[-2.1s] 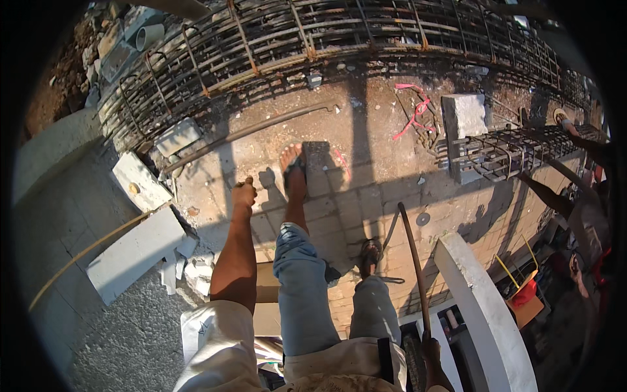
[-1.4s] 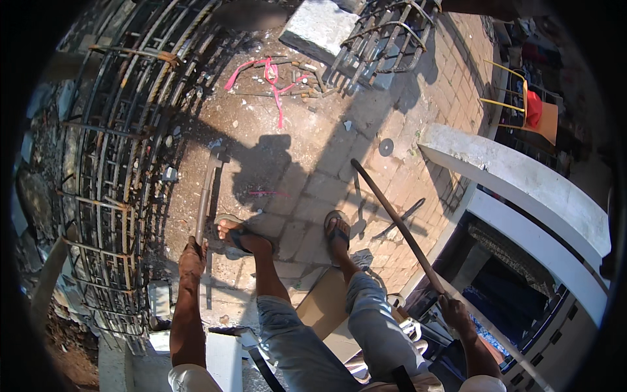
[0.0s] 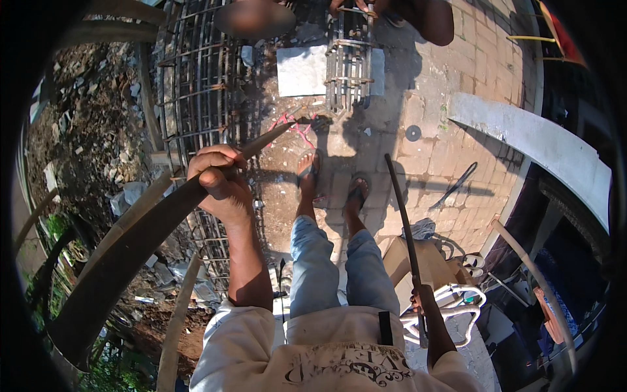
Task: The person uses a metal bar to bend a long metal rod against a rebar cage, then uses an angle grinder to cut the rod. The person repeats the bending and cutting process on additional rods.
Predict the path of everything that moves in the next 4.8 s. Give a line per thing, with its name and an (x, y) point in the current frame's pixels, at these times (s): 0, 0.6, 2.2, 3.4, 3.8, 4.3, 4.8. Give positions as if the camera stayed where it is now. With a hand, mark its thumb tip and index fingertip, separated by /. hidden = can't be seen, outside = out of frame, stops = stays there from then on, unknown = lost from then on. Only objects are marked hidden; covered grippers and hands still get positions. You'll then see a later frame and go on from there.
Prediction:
rusty hollow metal pipe: (230, 165) (305, 121) (357, 174) (376, 187) (393, 240) (426, 260) (398, 263)
long steel rebar bending bar: (406, 230) (396, 241) (325, 222) (315, 181) (322, 185) (320, 187) (319, 198)
left hand: (213, 175)/(224, 165) (264, 120)/(272, 136) (326, 152)/(325, 163) (363, 164)/(356, 166) (402, 376)/(417, 335) (464, 341)/(434, 342) (390, 351)/(371, 343)
right hand: (414, 278)/(414, 294) (394, 282)/(391, 298) (330, 284)/(326, 293) (315, 251)/(312, 262) (319, 261)/(319, 263) (320, 272)/(324, 272) (319, 273)/(319, 273)

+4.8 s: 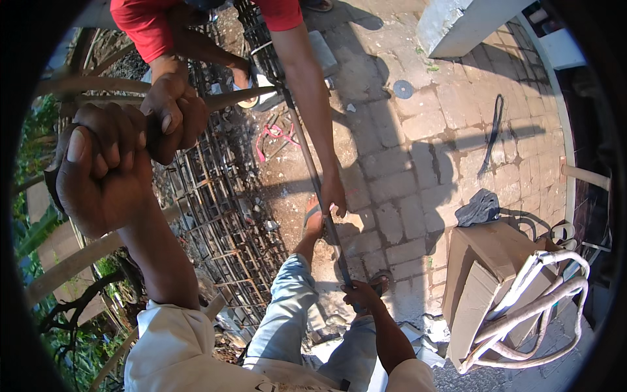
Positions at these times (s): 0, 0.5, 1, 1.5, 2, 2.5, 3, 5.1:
rusty hollow metal pipe: (211, 102) (188, 161) (189, 180) (191, 192) (154, 118) (163, 109) (174, 99) hidden
long steel rebar bending bar: (319, 194) (322, 193) (330, 200) (334, 194) (330, 186) (322, 187) (320, 190) (360, 230)
left hand: (69, 150)/(90, 175) (88, 158)/(110, 185) (87, 181)/(114, 197) (63, 170)/(85, 179) (47, 146)/(58, 157) unknown
right hand: (342, 288)/(346, 291) (344, 280)/(352, 291) (354, 282)/(362, 287) (362, 276)/(369, 277) (359, 281)/(367, 284) (355, 295)/(360, 298) (345, 289)/(351, 292) (410, 311)/(398, 304)

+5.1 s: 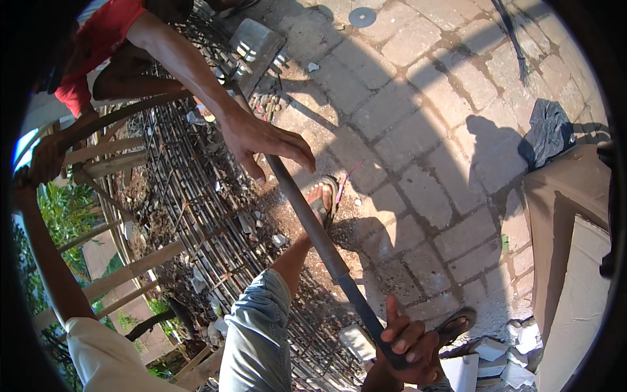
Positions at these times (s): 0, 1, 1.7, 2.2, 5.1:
rusty hollow metal pipe: hidden (54, 138) hidden hidden (42, 144)
long steel rebar bending bar: (304, 211) (100, 148) (42, 142) hidden (85, 38)

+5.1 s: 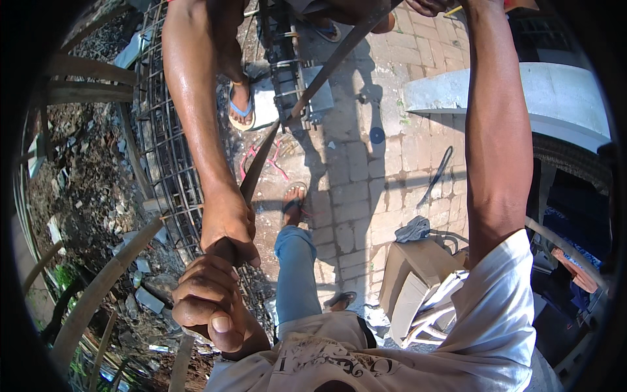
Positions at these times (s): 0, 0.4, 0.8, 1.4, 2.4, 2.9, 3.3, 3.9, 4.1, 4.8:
rusty hollow metal pipe: (247, 188) (241, 132) (245, 120) (220, 178) (218, 229) (240, 245) (244, 253) (289, 287) (295, 279) (292, 274)
long steel rebar bending bar: (351, 41) (488, 116) (492, 226) (396, 256) (353, 274) (338, 292) (339, 297) (315, 284) (318, 284) (308, 250)
left hand: (222, 320)/(225, 313) (158, 200)/(185, 229) (149, 130)/(164, 165) (191, 174)/(202, 193) (177, 197)/(197, 213) (186, 208)/(211, 219) (198, 218)/(214, 220) (251, 291)/(257, 292) (267, 289)/(269, 288) (263, 280)/(257, 293)

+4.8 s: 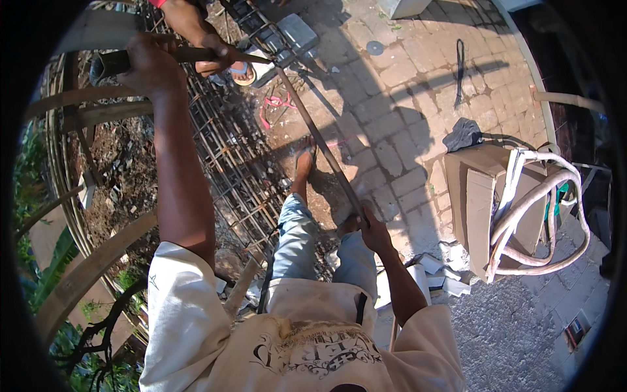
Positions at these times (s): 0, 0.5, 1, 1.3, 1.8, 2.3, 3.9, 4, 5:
rusty hollow metal pipe: (191, 54) (194, 56) (188, 55) (192, 54) (194, 54) (195, 60) (197, 22) (195, 24) (235, 43)
long steel rebar bending bar: (325, 152) (324, 146) (327, 145) (328, 142) (330, 141) (331, 142) (345, 143) (346, 143) (383, 157)
left hand: (147, 33)/(149, 49) (137, 36)/(145, 45) (136, 37)/(145, 45) (136, 36)/(143, 50) (132, 39)/(136, 45) (127, 48)/(134, 58) (102, 47)/(132, 53) (110, 49)/(133, 53) (102, 32)/(127, 29)
right hand: (360, 220)/(365, 207) (361, 221)/(365, 209) (363, 218)/(370, 205) (370, 215)/(374, 200) (374, 211)/(379, 196) (366, 194)/(366, 201) (400, 229)/(407, 230) (404, 226)/(411, 229) (435, 229)/(429, 201)

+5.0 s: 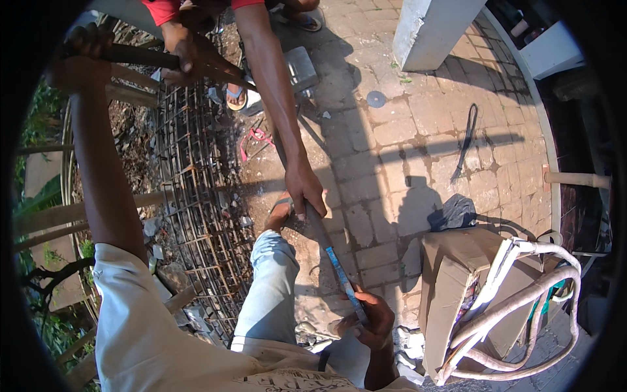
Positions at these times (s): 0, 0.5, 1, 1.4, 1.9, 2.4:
rusty hollow metal pipe: (165, 61) (150, 48) (132, 34) (118, 22) (150, 13) (101, 48)
long steel rebar bending bar: (313, 220) (297, 204) (241, 90) (255, 53) (329, 53) outside
right hand: (354, 328)/(361, 290) (353, 327)/(339, 315) (295, 125)/(278, 150) outside/(348, 56) (476, 20)/(455, 56) unknown

